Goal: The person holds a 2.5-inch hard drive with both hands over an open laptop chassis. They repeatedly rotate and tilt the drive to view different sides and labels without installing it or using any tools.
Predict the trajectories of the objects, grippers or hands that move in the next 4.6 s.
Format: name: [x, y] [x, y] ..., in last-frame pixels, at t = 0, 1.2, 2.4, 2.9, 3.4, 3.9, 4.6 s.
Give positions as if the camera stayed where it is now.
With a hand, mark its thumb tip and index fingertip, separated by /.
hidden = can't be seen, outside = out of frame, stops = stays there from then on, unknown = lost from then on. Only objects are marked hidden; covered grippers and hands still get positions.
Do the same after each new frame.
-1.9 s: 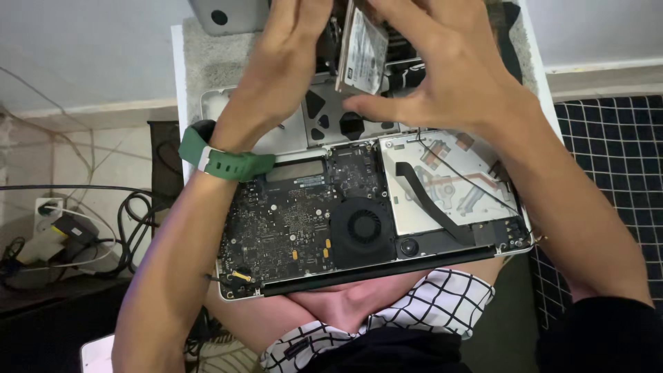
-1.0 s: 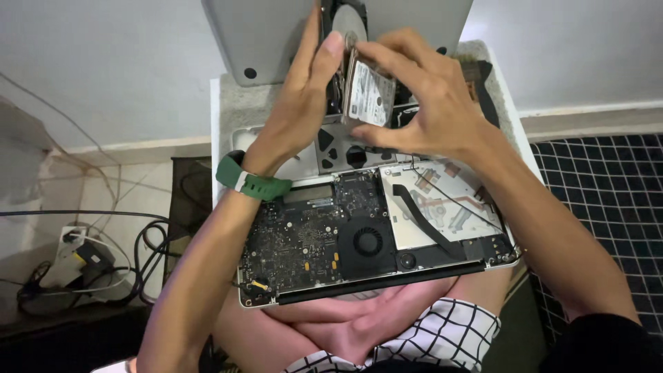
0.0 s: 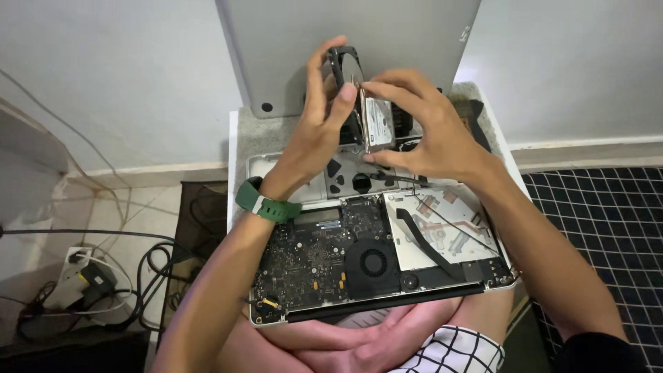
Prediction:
2.5-inch hard drive: [363, 104] [377, 114] [379, 114] [367, 104] [371, 108] [375, 116] [379, 110]
left hand: [352, 85]/[345, 42] [375, 138]/[364, 56] [376, 151]/[360, 49] [364, 114]/[356, 66] [353, 95]/[356, 71] [349, 89]/[379, 78] [380, 116]/[384, 92]
right hand: [363, 159]/[362, 87] [371, 167]/[377, 76] [372, 172]/[372, 88] [382, 129]/[372, 96] [367, 145]/[364, 92] [377, 157]/[374, 78] [377, 151]/[383, 63]

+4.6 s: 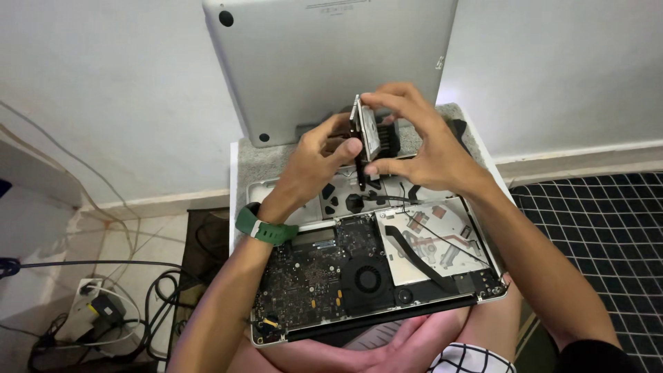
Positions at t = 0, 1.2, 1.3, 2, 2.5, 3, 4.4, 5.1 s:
2.5-inch hard drive: [365, 135] [361, 146] [361, 146] [363, 121] [360, 124] [365, 137] [362, 144] [360, 146]
left hand: [364, 141]/[370, 118] [359, 132]/[371, 132] [361, 133]/[371, 134] [367, 155]/[350, 94] [364, 149]/[347, 99] [362, 142]/[351, 105] [344, 122]/[358, 130] [341, 117]/[366, 126]
right hand: [365, 172]/[364, 94] [362, 175]/[358, 107] [362, 176]/[360, 109] [366, 157]/[370, 80] [369, 147]/[368, 86] [377, 143]/[362, 106] [365, 140]/[353, 122] [364, 148]/[353, 119]

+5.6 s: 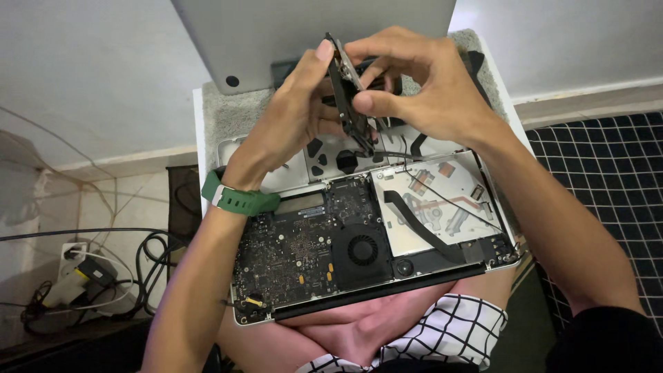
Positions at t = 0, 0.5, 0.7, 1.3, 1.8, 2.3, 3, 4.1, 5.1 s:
2.5-inch hard drive: [350, 91] [350, 91] [352, 97] [349, 100] [354, 92] [358, 71] [357, 64] [346, 57] [348, 69]
left hand: [328, 49]/[361, 67] [328, 49]/[364, 71] [341, 63]/[365, 69] [340, 68]/[352, 76] [349, 78]/[355, 60] [365, 106]/[344, 17] [362, 106]/[338, 28] [345, 104]/[332, 14] [348, 102]/[335, 22]
right hand: [354, 101]/[345, 56] [358, 105]/[343, 42] [357, 119]/[343, 39] [353, 139]/[344, 41] [359, 127]/[346, 35] [373, 113]/[353, 12] [361, 117]/[368, 1] [347, 123]/[361, 2] [359, 121]/outside

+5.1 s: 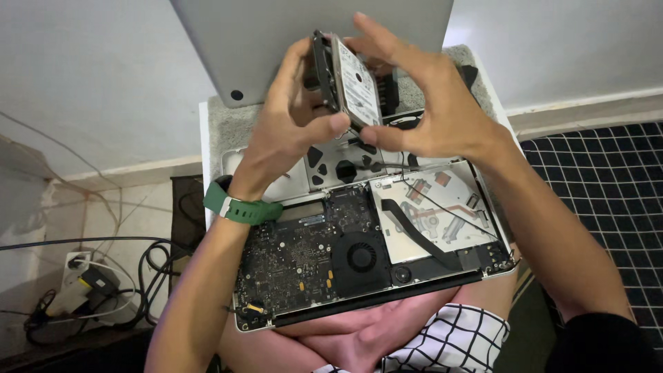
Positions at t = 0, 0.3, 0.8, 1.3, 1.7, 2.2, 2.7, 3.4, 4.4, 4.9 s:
2.5-inch hard drive: [347, 83] [352, 84] [347, 80] [353, 83] [347, 80] [350, 85] [354, 90] [358, 98] [349, 91] [342, 90]
left hand: [348, 114]/[335, 40] [353, 117]/[339, 39] [349, 107]/[341, 37] [331, 83]/[339, 35] [338, 82]/[333, 22] [349, 91]/[337, 20] [353, 94]/[343, 25] [358, 98]/[345, 30] [342, 85]/[339, 28] [322, 62]/[324, 17]
right hand: [358, 132]/[360, 19] [359, 133]/[368, 13] [359, 125]/[363, 17] [351, 138]/[366, 14] [346, 134]/[367, 22] [352, 143]/[345, 57] [360, 135]/[342, 60] [363, 139]/[341, 64] [356, 134]/[339, 60] [349, 150]/[341, 43]

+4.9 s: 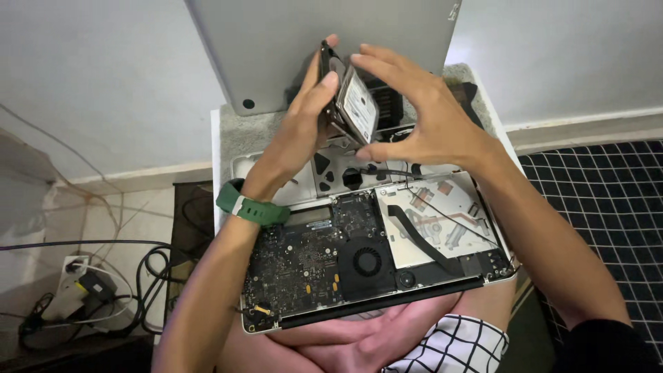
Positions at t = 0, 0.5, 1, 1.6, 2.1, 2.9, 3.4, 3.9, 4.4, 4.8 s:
2.5-inch hard drive: [351, 102] [356, 95] [350, 78] [346, 72] [345, 79] [350, 88] [353, 89] [349, 88] [347, 98] [350, 115]
left hand: [335, 76]/[336, 34] [357, 103]/[333, 26] [365, 122]/[327, 26] [358, 105]/[320, 27] [348, 92]/[350, 61] [335, 75]/[335, 33] [368, 126]/[337, 35] [371, 132]/[327, 24] [352, 112]/[333, 46] [339, 96]/[364, 100]
right hand: [356, 158]/[352, 58] [360, 151]/[372, 31] [361, 135]/[373, 29] [374, 116]/[362, 55] [378, 123]/[367, 50] [364, 146]/[360, 91] [362, 140]/[362, 51] [368, 142]/[365, 49] [362, 169]/[350, 64] [355, 162]/[352, 79]

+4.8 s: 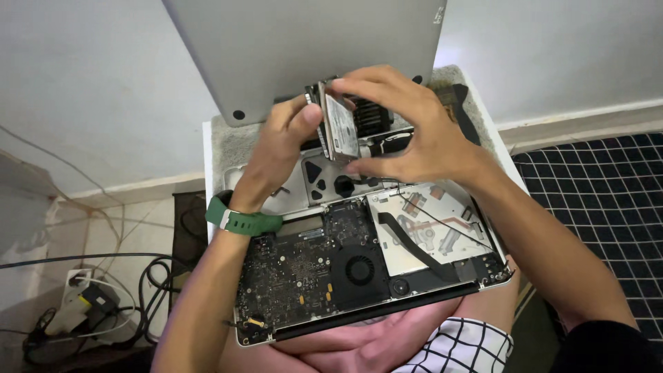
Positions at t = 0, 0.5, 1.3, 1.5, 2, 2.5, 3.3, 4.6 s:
2.5-inch hard drive: [335, 123] [344, 133] [344, 131] [343, 132] [343, 135] [355, 100] [346, 116] [342, 118]
left hand: [321, 105]/[351, 107] [327, 106]/[341, 135] [331, 105]/[351, 128] [330, 104]/[350, 120] [330, 101]/[365, 120] [338, 128]/[355, 76] [329, 100]/[351, 88] [320, 87]/[364, 96]
right hand: [342, 169]/[334, 87] [344, 168]/[336, 95] [343, 164]/[335, 92] [342, 169]/[333, 93] [330, 169]/[336, 99] [345, 150]/[362, 64] [341, 148]/[354, 62] [334, 149]/[341, 70]

